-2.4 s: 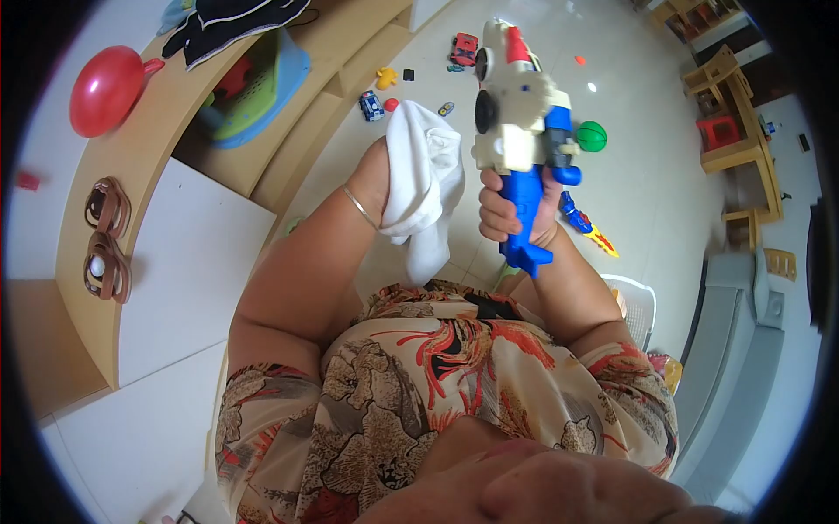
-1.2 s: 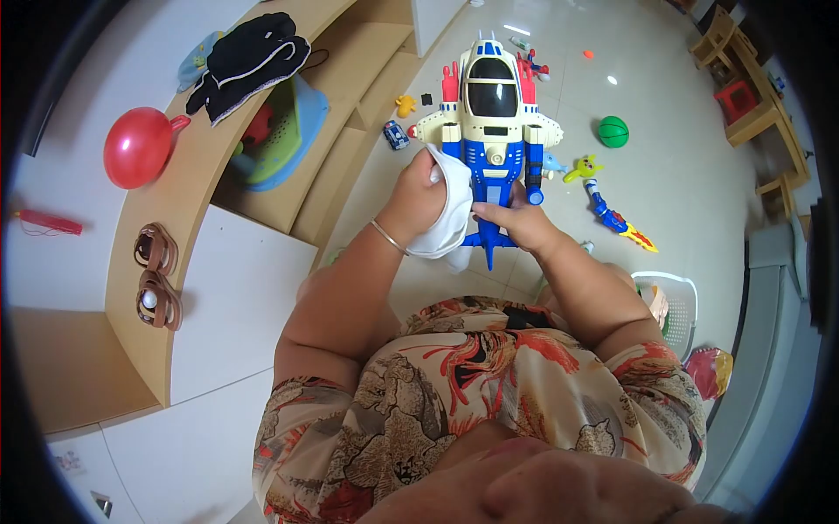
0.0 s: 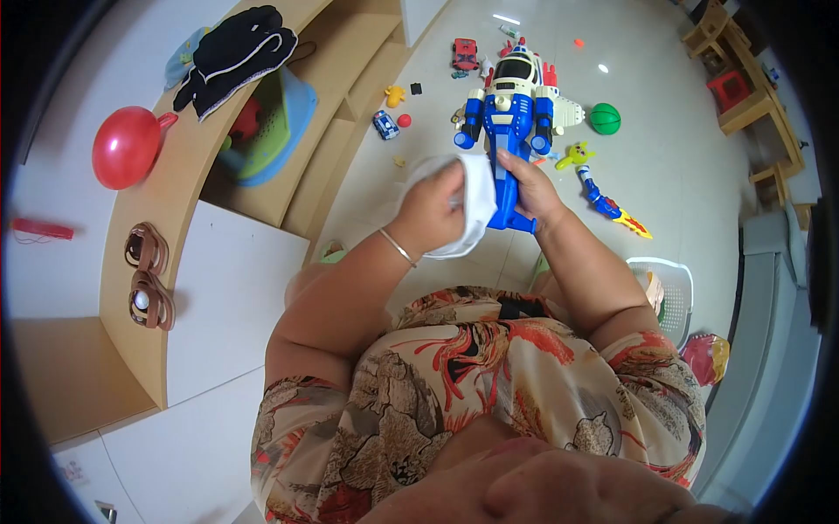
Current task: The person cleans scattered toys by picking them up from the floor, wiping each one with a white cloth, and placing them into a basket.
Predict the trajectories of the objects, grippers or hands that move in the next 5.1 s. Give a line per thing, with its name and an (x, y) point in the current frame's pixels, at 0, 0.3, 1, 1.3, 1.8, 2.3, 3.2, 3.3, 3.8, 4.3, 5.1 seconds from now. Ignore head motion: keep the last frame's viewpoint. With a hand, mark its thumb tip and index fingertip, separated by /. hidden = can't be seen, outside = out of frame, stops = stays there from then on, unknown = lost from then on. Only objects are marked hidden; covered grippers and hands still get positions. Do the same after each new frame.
white cloth: (472, 203) (497, 237) (488, 187) (485, 180) (479, 181) (446, 174) (459, 180) (458, 184) (456, 190) (439, 246) (434, 217)
blue and white toy airplane: (511, 115) (511, 113) (502, 122) (493, 124) (482, 126) (471, 126) (477, 122) (476, 127) (481, 128) (481, 126) (473, 137)
left hand: (478, 196)/(479, 170) (501, 233)/(505, 215) (492, 205)/(503, 189) (477, 198)/(484, 174) (471, 203)/(472, 180) (442, 189)/(436, 169) (446, 201)/(447, 173) (445, 200)/(445, 169) (445, 198)/(442, 161) (451, 192)/(459, 156) (432, 181)/(426, 157)
right hand: (498, 151)/(486, 155) (501, 153)/(491, 158) (548, 133)/(482, 146) (542, 145)/(480, 169) (508, 154)/(477, 182) (474, 189)/(462, 183) (474, 199)/(470, 181) (471, 203)/(467, 179) (477, 208)/(473, 191) (474, 199)/(474, 185) (463, 213)/(470, 188)

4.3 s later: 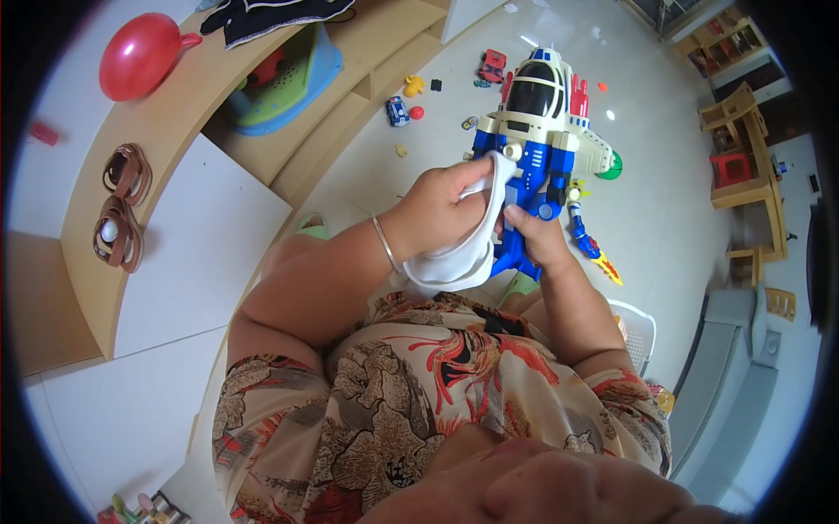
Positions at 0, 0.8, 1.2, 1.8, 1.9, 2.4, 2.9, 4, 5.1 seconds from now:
white cloth: (465, 249) (467, 218) (453, 237) (471, 207) (470, 212) (478, 218) (491, 209) (494, 223) (468, 186)
blue and white toy airplane: (530, 144) (516, 151) (512, 152) (512, 154) (511, 155) (512, 151) (515, 154) (508, 154) (500, 143)
left hand: (494, 200)/(509, 167) (476, 182)/(475, 157) (467, 177)/(461, 159) (470, 179)/(471, 160) (467, 175)/(466, 164) (484, 197)/(480, 150) (496, 188)/(501, 176) (496, 221)/(485, 204) (470, 168)/(470, 153)
right hand: (504, 212)/(503, 197) (487, 221)/(497, 199) (478, 222)/(487, 201) (492, 224)/(493, 221) (488, 223)/(493, 224) (488, 219)/(485, 214) (487, 217)/(492, 213) (485, 204)/(502, 184) (491, 209)/(524, 176)

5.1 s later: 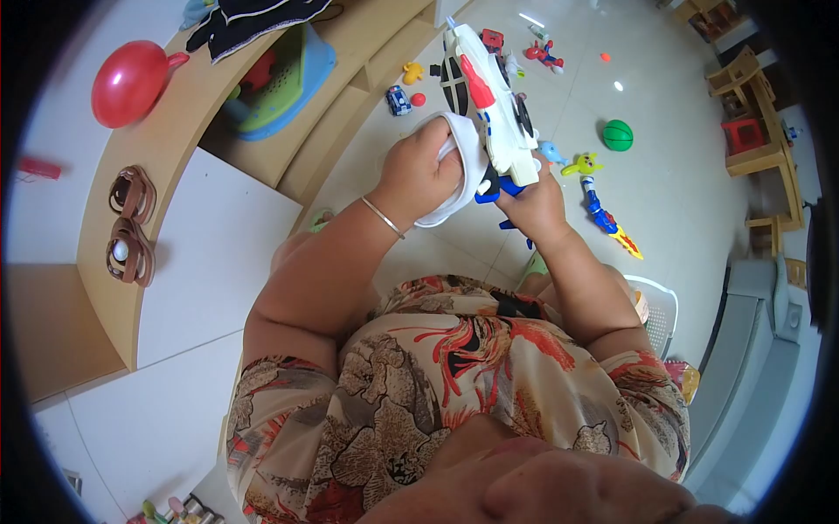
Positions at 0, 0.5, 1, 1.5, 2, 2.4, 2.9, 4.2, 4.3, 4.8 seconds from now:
white cloth: (461, 168) (471, 210) (457, 190) (427, 173) (420, 175) (444, 185) (429, 184) stops
blue and white toy airplane: (496, 121) (494, 109) (513, 120) (698, 186) (695, 350) (671, 356) (678, 361) (651, 353) stops
left hand: (462, 148)/(460, 133) (472, 161)/(479, 147) (462, 148)/(472, 139) (394, 98)/(412, 105) (389, 102)/(414, 116) (407, 102)/(434, 120) (395, 108)/(424, 125) stops
right hand: (493, 189)/(524, 152) (513, 175)/(541, 142) (504, 191)/(507, 172) (657, 175)/(659, 171) (674, 341)/(667, 340) (651, 343)/(645, 341) (672, 361)/(655, 347) (646, 353)/(626, 350) (650, 355)/(638, 367) (641, 342)/(634, 351)

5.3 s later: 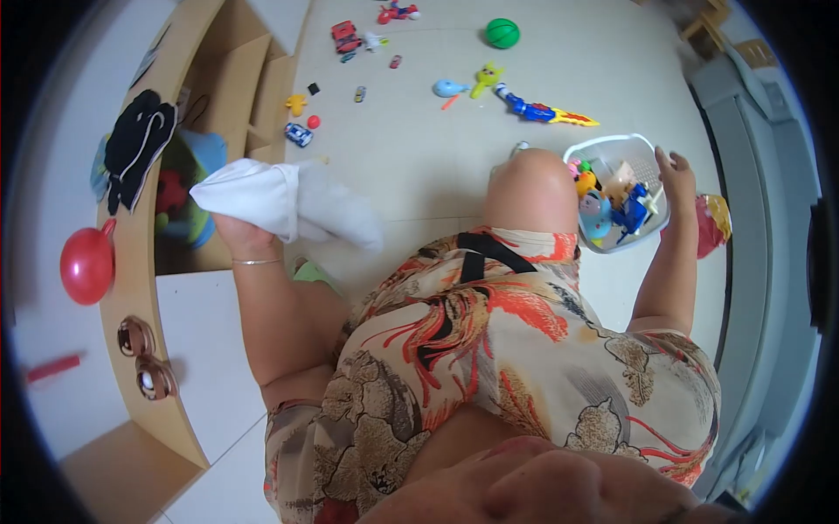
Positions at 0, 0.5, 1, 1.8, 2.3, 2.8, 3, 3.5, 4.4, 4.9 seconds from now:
white cloth: (278, 200) (325, 202) (400, 226) (363, 256) (259, 137) (305, 97) (333, 88) (360, 85) (303, 150) (261, 182)
white bottle with green label: (519, 148) (519, 148) (519, 148) (519, 148) (519, 148) (519, 148) (519, 148) (545, 166) outside (148, 78)
left hand: (203, 186)/(236, 167) (329, 178)/(346, 171) (387, 175)/(416, 172) (419, 256)/(425, 236) (305, 124)/(306, 108) (333, 97)/(333, 89) (354, 97)/(353, 92) (379, 96)/(375, 95) (341, 120)/(338, 119) (278, 154)/(282, 159)
right hand: (656, 152)/(674, 160) (427, 138)/(424, 114) (398, 138)/(397, 148) (454, 128)/(461, 128) (495, 70)/(508, 70) (482, 193)/(484, 194) (522, 165)/(521, 175) (537, 162)/(541, 171) (321, 3)/outside (140, 94)/(145, 67)

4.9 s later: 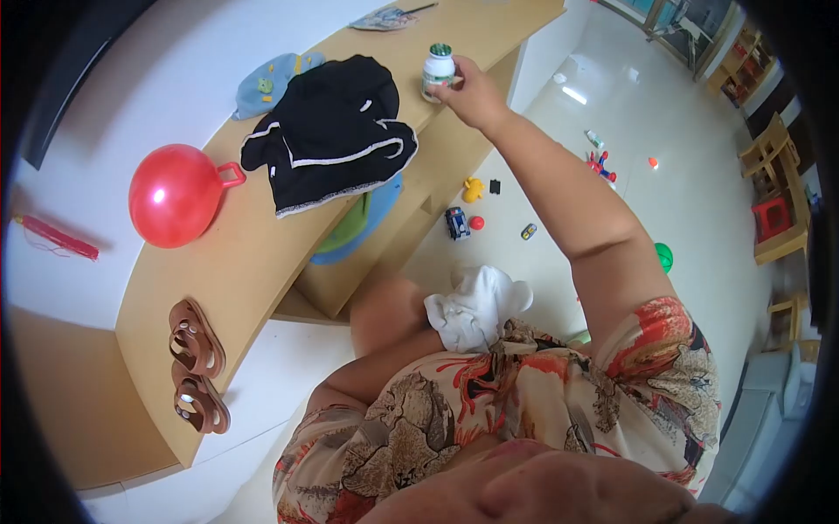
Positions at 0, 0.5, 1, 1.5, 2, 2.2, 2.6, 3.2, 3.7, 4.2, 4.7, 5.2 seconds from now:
white cloth: (477, 308) (479, 288) (481, 269) (483, 249) (479, 240) (476, 238) (480, 258) (565, 275) (598, 256) (589, 228) (583, 238) (576, 246)
white bottle with green label: (439, 73) (425, 67) (410, 60) stops
small blue and yellow toy car: (528, 231) (528, 231) (528, 231) (534, 230) (530, 215) (527, 206) (523, 188) (621, 273) (652, 278) (633, 257) (638, 242) (628, 248)
small red ball: (476, 223) (476, 223) (476, 223) (476, 223) (476, 223) (481, 223) (513, 178) (611, 262) (650, 246) (625, 226) (630, 228) (621, 232)

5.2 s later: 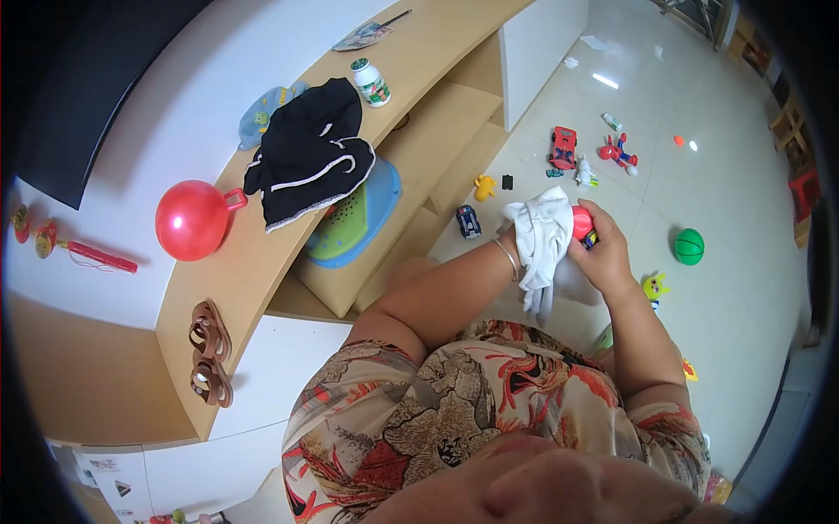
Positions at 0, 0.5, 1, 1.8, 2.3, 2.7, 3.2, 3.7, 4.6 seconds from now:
white cloth: (540, 240) (542, 239) (545, 247) (549, 260) (549, 257) (534, 234) (538, 218) (531, 229) (533, 233)
small blue and yellow toy car: (590, 238) (584, 243) (586, 254) hidden hidden (695, 247) (583, 196) (576, 208) (581, 236)
small red ball: (579, 221) (577, 227) (579, 245) (685, 451) hidden hidden hidden hidden hidden
left hand: (575, 241)/(582, 227) (571, 243)/(580, 227) (573, 248)/(573, 236) (564, 244)/(567, 234) (567, 229)/(568, 227) (565, 214)/(564, 201) (567, 225)/(563, 212) (573, 227)/(569, 216) (555, 248)/(555, 231)
right hand: (569, 238)/(582, 203) (561, 242)/(574, 206) (567, 256)/(576, 219) (672, 457)/(682, 455) (676, 423)/(687, 429) (715, 255)/(707, 234) (585, 209)/(569, 191) (583, 219)/(565, 207) (571, 242)/(575, 217)

